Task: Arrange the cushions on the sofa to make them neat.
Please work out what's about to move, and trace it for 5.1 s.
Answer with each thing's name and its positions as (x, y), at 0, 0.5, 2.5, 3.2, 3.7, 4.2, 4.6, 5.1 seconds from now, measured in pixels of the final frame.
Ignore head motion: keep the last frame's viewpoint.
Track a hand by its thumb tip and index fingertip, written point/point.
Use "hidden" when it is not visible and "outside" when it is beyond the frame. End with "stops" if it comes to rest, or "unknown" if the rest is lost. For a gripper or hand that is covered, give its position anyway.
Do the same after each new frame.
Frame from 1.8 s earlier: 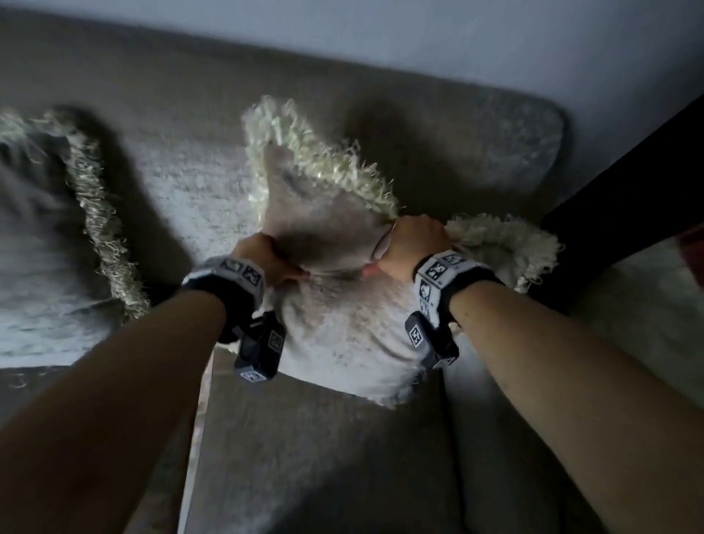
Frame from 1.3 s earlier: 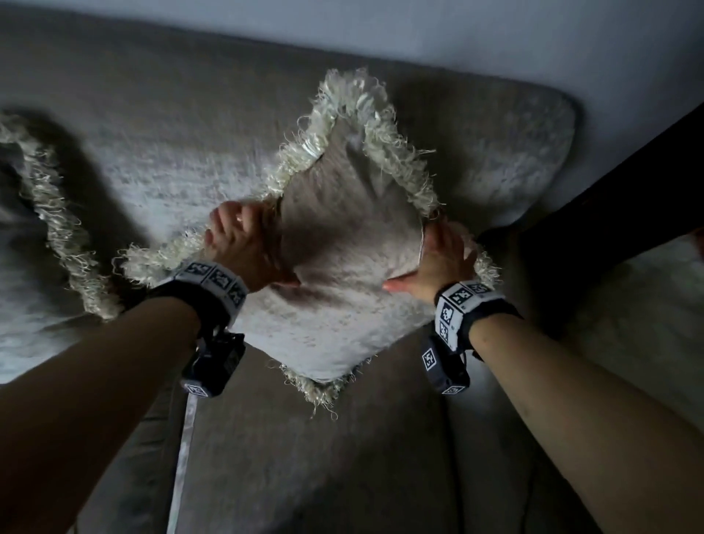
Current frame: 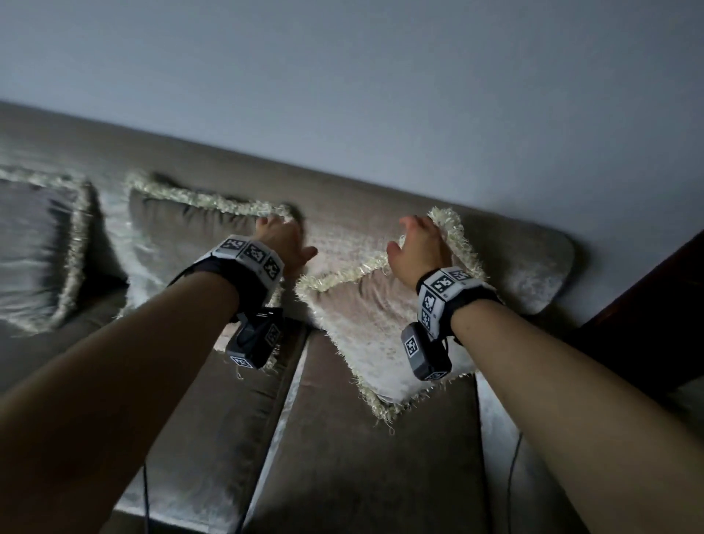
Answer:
beige fringed velvet cushion: (187, 251) (187, 251) (214, 270) (196, 270) (205, 221) (215, 270) (219, 253) (214, 247)
left hand: (315, 248)/(292, 246) (87, 165)/(79, 169) unknown
right hand: (392, 239)/(402, 221) (220, 179)/(232, 175) (216, 247)/(222, 223) (187, 248)/(206, 237) (202, 214)/(231, 211) (226, 260)/(243, 258) (231, 244)/(264, 234) (209, 250)/(263, 222)

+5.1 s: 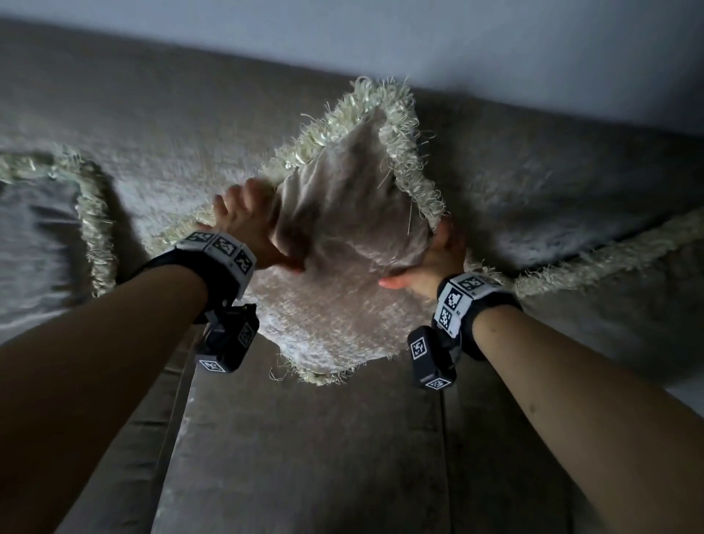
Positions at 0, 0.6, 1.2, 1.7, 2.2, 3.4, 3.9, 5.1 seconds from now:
beige fringed velvet cushion: (336, 253) (337, 260) (338, 273) (338, 286) stops
beige fringed velvet cushion: (44, 248) (44, 248) (44, 248) (44, 248) (44, 248) outside outside outside
left hand: (310, 269)/(262, 192) (295, 278)/(257, 236) (305, 280)/(262, 238) (303, 283)/(265, 225) (95, 259)/(64, 196) outside outside outside
right hand: (377, 283)/(443, 217) (387, 294)/(409, 277) (385, 297)/(420, 256) (376, 297)/(426, 243) (299, 290)/(361, 265) outside outside outside/(63, 236)

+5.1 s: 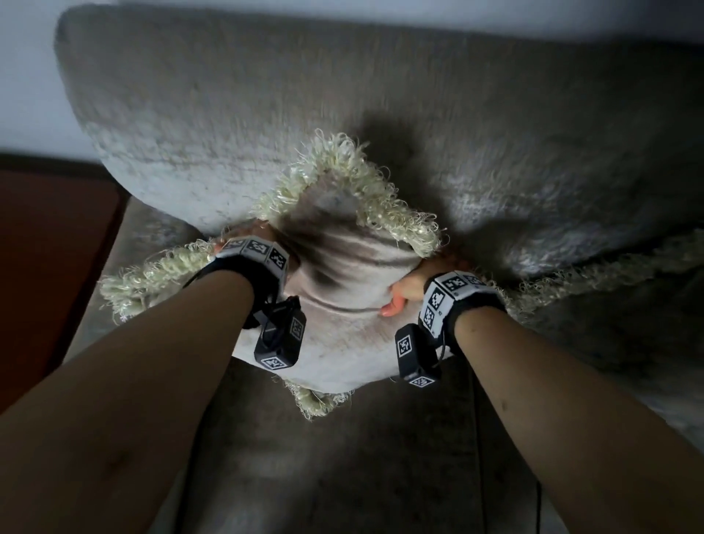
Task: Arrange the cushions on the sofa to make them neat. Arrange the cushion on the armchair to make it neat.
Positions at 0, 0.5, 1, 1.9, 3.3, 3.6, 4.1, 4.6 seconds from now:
beige fringed velvet cushion: (336, 292) (293, 361) (293, 361) hidden hidden hidden hidden hidden
left hand: (286, 268)/(273, 244) (157, 287)/(143, 304) unknown
right hand: (369, 325)/(410, 273) (354, 312)/(371, 298) unknown

